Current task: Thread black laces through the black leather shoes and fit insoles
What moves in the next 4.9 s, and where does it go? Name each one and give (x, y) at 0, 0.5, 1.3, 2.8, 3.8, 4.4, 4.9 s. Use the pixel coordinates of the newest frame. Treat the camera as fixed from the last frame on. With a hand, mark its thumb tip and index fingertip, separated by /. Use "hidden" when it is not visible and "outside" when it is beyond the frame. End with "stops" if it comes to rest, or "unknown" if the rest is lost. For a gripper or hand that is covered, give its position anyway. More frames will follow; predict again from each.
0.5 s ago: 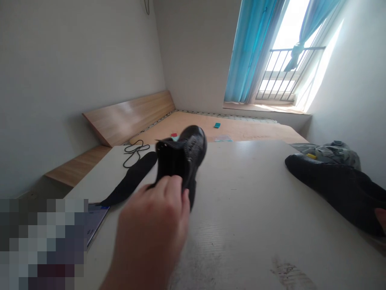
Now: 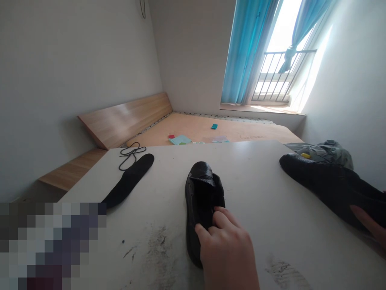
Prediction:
black leather shoe: (204, 201) (207, 204) (205, 214) (203, 223) stops
black insole: (130, 180) (130, 180) (145, 180) (167, 180) (223, 169) (276, 144) (266, 233)
left hand: (225, 225)/(224, 211) (207, 222)/(205, 196) (156, 180)/(137, 179) (165, 167)/(174, 163) (175, 151)/(185, 142) (189, 158)/(194, 157) (197, 178)/(197, 182)

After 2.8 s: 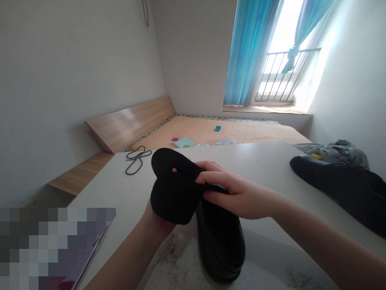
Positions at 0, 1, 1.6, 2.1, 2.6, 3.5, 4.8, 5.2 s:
black leather shoe: (220, 232) (220, 232) (220, 232) (218, 229) (224, 227) (220, 225) (226, 226) (224, 222)
black insole: (176, 185) (235, 175) (306, 146) (292, 253) (301, 261) (287, 249) hidden (256, 224)
left hand: (174, 172)/(183, 167) (183, 155)/(194, 145) (198, 162)/(203, 161) (207, 183)/(206, 187) (208, 180)/(207, 185) (207, 181)/(206, 187) (218, 174)/(211, 180) (216, 173)/(209, 179)
right hand: (206, 193)/(196, 198) (199, 185)/(210, 145) (302, 140)/(295, 136) (315, 242)/(303, 225) (274, 224)/(269, 211) (240, 218)/(250, 191) unknown

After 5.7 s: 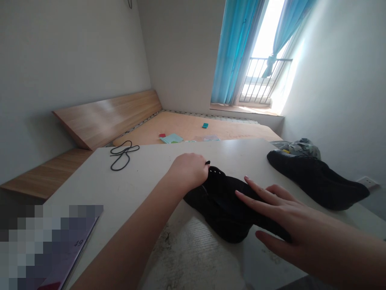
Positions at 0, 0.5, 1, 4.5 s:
black insole: (250, 208) (258, 207) (266, 211) hidden
right hand: (258, 224)/(237, 194) (260, 224)/(253, 201) (276, 232)/(260, 190) (208, 192)/(210, 191)

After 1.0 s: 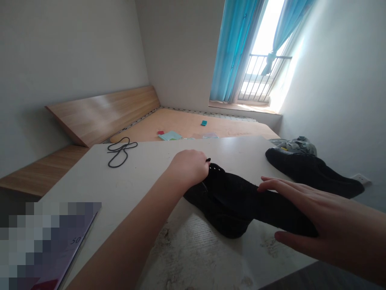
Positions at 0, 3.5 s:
right hand: (275, 226)/(259, 186) (207, 188)/(209, 187)

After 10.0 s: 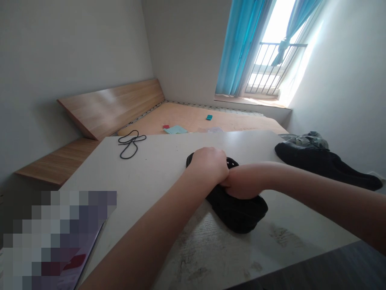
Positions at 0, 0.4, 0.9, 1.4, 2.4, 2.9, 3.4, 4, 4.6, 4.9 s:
black leather shoe: (230, 203) (226, 198) (226, 196) (243, 199) (220, 198) stops
black shoelace: (131, 143) (131, 143) (131, 143) (131, 143) (131, 143) (131, 137) (176, 149) (181, 146) (226, 128) (222, 131)
left hand: (225, 165)/(220, 165) (225, 166)/(220, 165) (225, 167)/(219, 167) (225, 179)/(223, 165) (198, 149)/(202, 151) (148, 154)/(142, 152) (188, 144)/(189, 148) (222, 149)/(227, 150) (140, 105)/(139, 90) (127, 102)/(122, 88)

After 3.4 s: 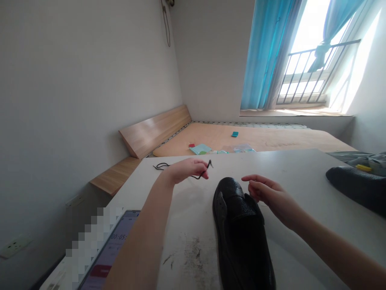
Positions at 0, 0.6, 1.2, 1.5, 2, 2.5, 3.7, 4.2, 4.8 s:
black leather shoe: (241, 232) (241, 232) (241, 232) (241, 232) (241, 232) (241, 232) (241, 232) (245, 244) (245, 244)
black shoelace: (196, 176) (199, 176) (246, 156) (243, 158) (249, 184) (222, 183) (213, 200) (252, 185) (251, 185)
left hand: (208, 170)/(210, 173) (242, 179)/(249, 179) (168, 139)/(167, 128) (159, 137)/(156, 128) (213, 139)/(216, 141) (229, 155)/(231, 163) (246, 174)/(238, 188) (252, 192)/(245, 206) (249, 192)/(244, 205)
right hand: (248, 180)/(241, 182) (272, 163)/(272, 171) (360, 157)/(361, 159) unknown

